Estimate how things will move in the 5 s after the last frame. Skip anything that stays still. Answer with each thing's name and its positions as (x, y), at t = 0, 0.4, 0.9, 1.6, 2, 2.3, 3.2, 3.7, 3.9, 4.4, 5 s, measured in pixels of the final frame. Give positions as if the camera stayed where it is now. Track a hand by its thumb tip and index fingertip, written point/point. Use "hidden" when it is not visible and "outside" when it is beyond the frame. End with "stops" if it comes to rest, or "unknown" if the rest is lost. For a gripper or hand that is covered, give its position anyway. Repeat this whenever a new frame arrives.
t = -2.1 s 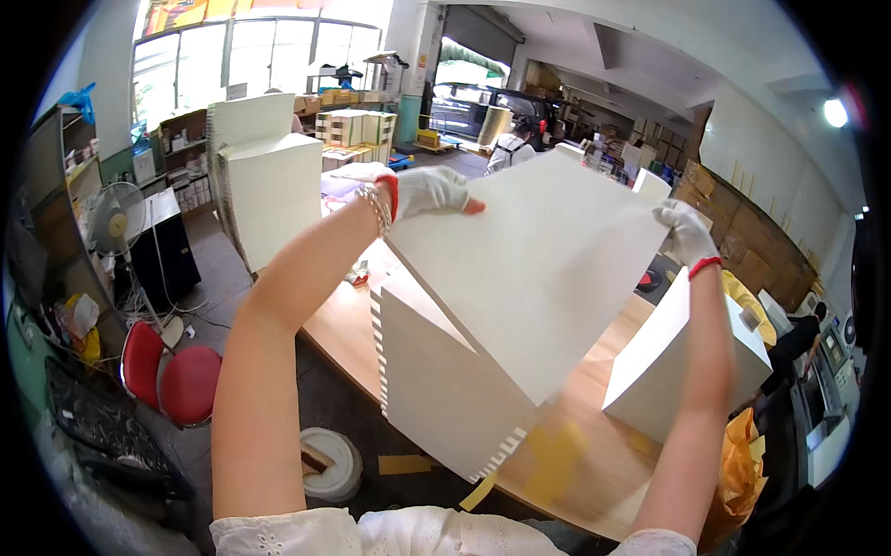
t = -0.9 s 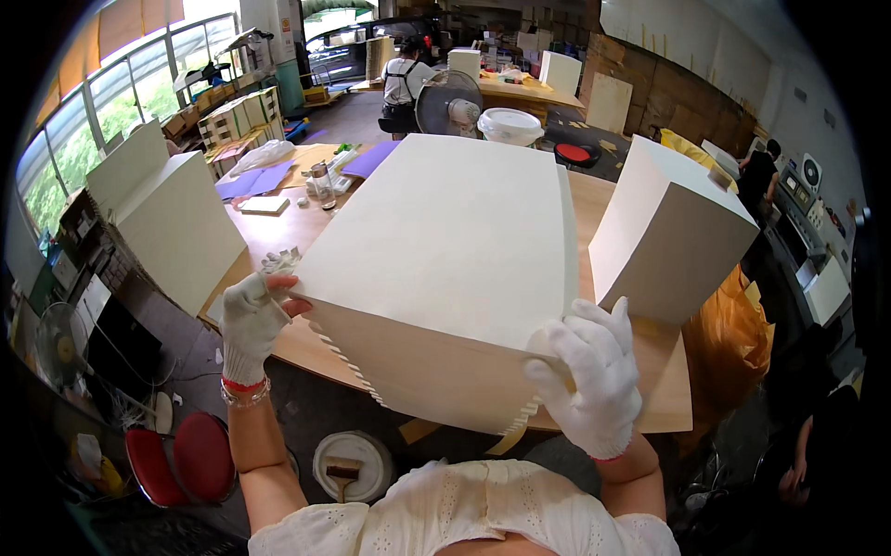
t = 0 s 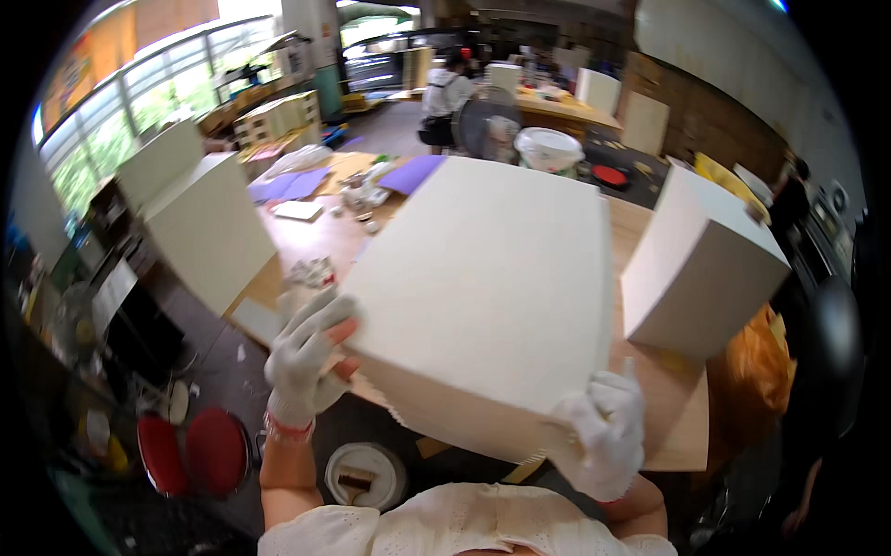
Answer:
batch of white paper sheets: (484, 275) (511, 277) (511, 277) (476, 271) (366, 233) (307, 220) hidden hidden hidden hidden hidden
staggered stack of white paper: (466, 396) (466, 396) (466, 396) (464, 348) (388, 311) (339, 291) (378, 272) stops
yellow paper strips: (588, 405) (588, 405) (588, 405) hidden hidden hidden (589, 403) (531, 350) (525, 327) (536, 297) (506, 282)
left hand: (362, 356)/(350, 326) (407, 406)/(388, 314) (390, 475)/(403, 466) (416, 428)/(417, 422) (352, 397)/(359, 383) (320, 375)/(324, 365) (449, 457)/(444, 448) (535, 392)/(526, 369) (502, 336)/(485, 317) (500, 296)/(485, 279) (514, 337)/(504, 320)
right hand: (539, 422)/(566, 403) (659, 315)/(658, 296) (551, 382)/(550, 373) (582, 367)/(569, 367) (543, 353)/(532, 354) (501, 339)/(492, 340) (550, 452)/(565, 428) (553, 385)/(557, 361) (546, 381)/(544, 362) (566, 339)/(572, 320) (675, 381)/(681, 373)

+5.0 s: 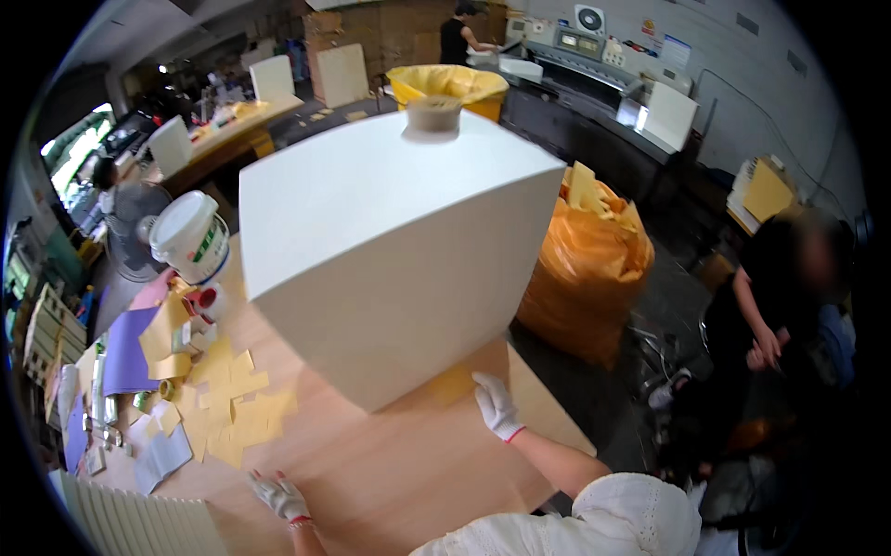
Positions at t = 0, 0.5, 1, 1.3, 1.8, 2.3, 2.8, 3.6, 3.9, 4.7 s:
tall stack of white paper: (397, 250) (397, 250) (397, 250) (397, 250) (397, 250) (397, 250) (397, 250) (391, 265) (385, 230) (365, 267)
roll of brown tape: (433, 117) (433, 117) (418, 112) (415, 120) (412, 125) (329, 274) (264, 285) hidden hidden hidden
left hand: (277, 478)/(255, 472) (479, 443)/(466, 425) (467, 459)/(449, 441) (466, 467)/(442, 455) (462, 450)/(441, 456) (484, 407)/(466, 421) (501, 402)/(486, 418) (526, 378)/(523, 377) (504, 354)/(503, 340) (499, 335)/(489, 354)
right hand: (477, 392)/(479, 377) (560, 166)/(551, 145) (431, 141)/(394, 107) (442, 138)/(398, 113) (421, 135)/(401, 110) (346, 277)/(319, 261) (300, 299)/(289, 296) (428, 263)/(424, 275) (419, 270)/(426, 287) (440, 296)/(448, 304)

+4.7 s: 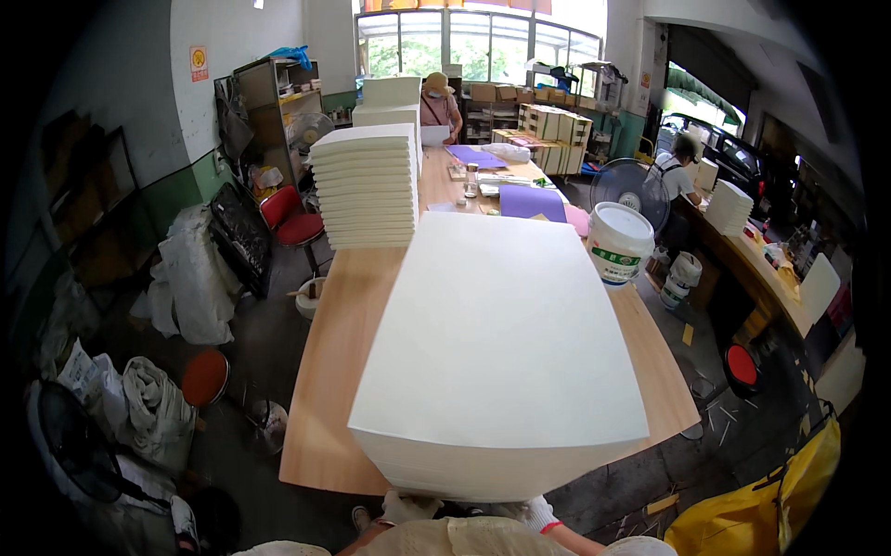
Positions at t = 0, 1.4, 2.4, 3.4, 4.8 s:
tall stack of white paper: (501, 347) (420, 377) (360, 436) (380, 446) (310, 419)
left hand: (440, 503)/(430, 485) (318, 385)/(342, 398) (337, 311)/(338, 325) (390, 296)/(397, 312) (217, 455)/(225, 397)
right hand: (522, 480)/(510, 485) (493, 486)/(497, 482) (319, 543)/(330, 542) (334, 525)/(343, 521) (236, 474)/(247, 479)

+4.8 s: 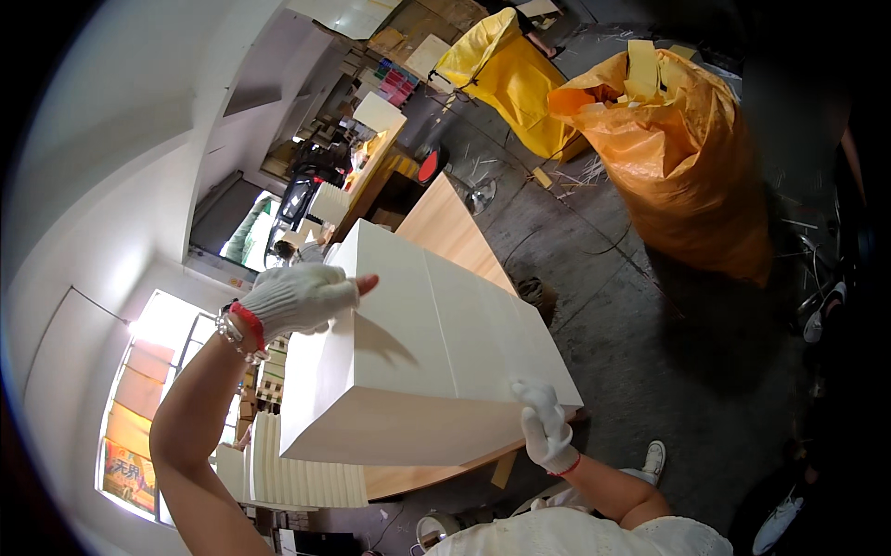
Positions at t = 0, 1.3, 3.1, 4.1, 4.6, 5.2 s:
batch of white paper sheets: (320, 354) (320, 331) (202, 424) (386, 455) (393, 452) (401, 472)
left hand: (369, 289)/(336, 314) (332, 293)/(330, 305) (162, 393)/(162, 384) (394, 437)/(377, 433) (392, 444)/(394, 441) (293, 414)/(292, 401)
right hand: (525, 410)/(518, 390) (523, 416)/(516, 398) (312, 464)/(296, 443) (426, 469)/(433, 457) (415, 470)/(430, 461) (449, 478)/(462, 464)

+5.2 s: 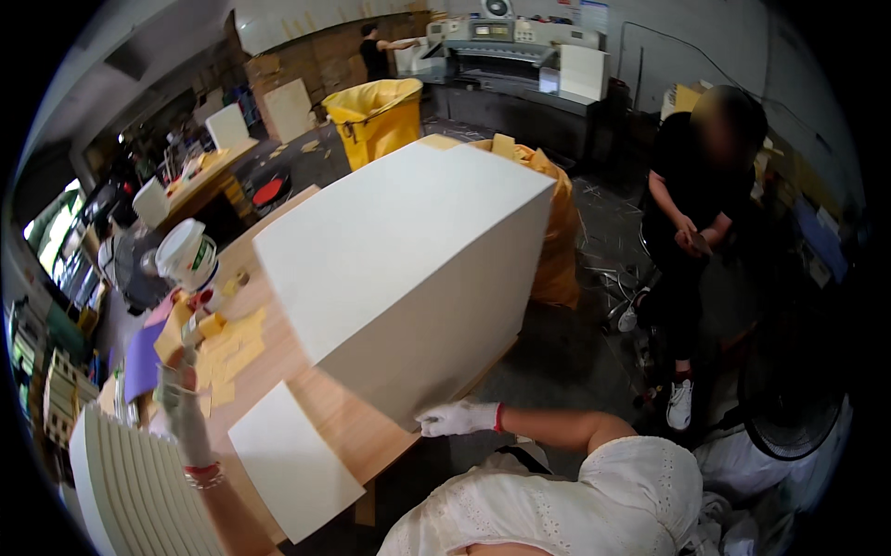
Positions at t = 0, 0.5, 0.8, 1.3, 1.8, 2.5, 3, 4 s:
batch of white paper sheets: hidden hidden (428, 209) (416, 201) (412, 198) (401, 205) (409, 200) (431, 191)
left hand: (191, 372)/(188, 352) (461, 165)/(459, 168) (460, 146)/(421, 159) (445, 169)/(420, 184) (441, 164)/(415, 179) (433, 164)/(398, 178) (441, 159)/(404, 175) (454, 158)/(432, 170)
right hand: (426, 433)/(423, 422) (493, 337)/(474, 321) (493, 332)/(474, 321) (505, 325)/(484, 313) (505, 324)/(486, 317) stops

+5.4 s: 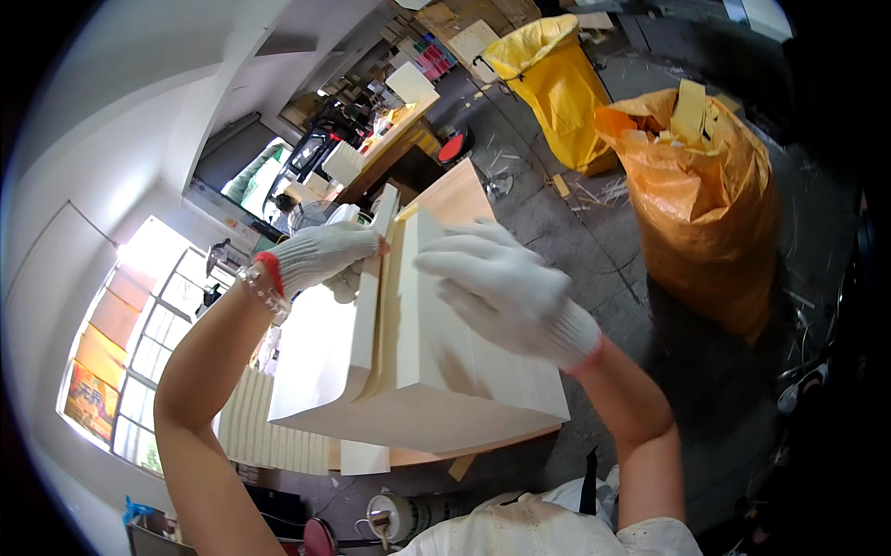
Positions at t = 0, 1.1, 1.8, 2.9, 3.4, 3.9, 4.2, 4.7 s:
batch of white paper sheets: (341, 327) (199, 329) (204, 370) (365, 420) stops
left hand: (388, 239)/(376, 258) (140, 324)/(141, 313) (188, 373)/(185, 365) (355, 445)/(353, 437) (354, 473)/(355, 463) stops
right hand: (461, 297)/(441, 267) (326, 417)/(303, 392) (282, 431)/(267, 398) (377, 436)/(388, 420) (388, 469)/(385, 452) stops

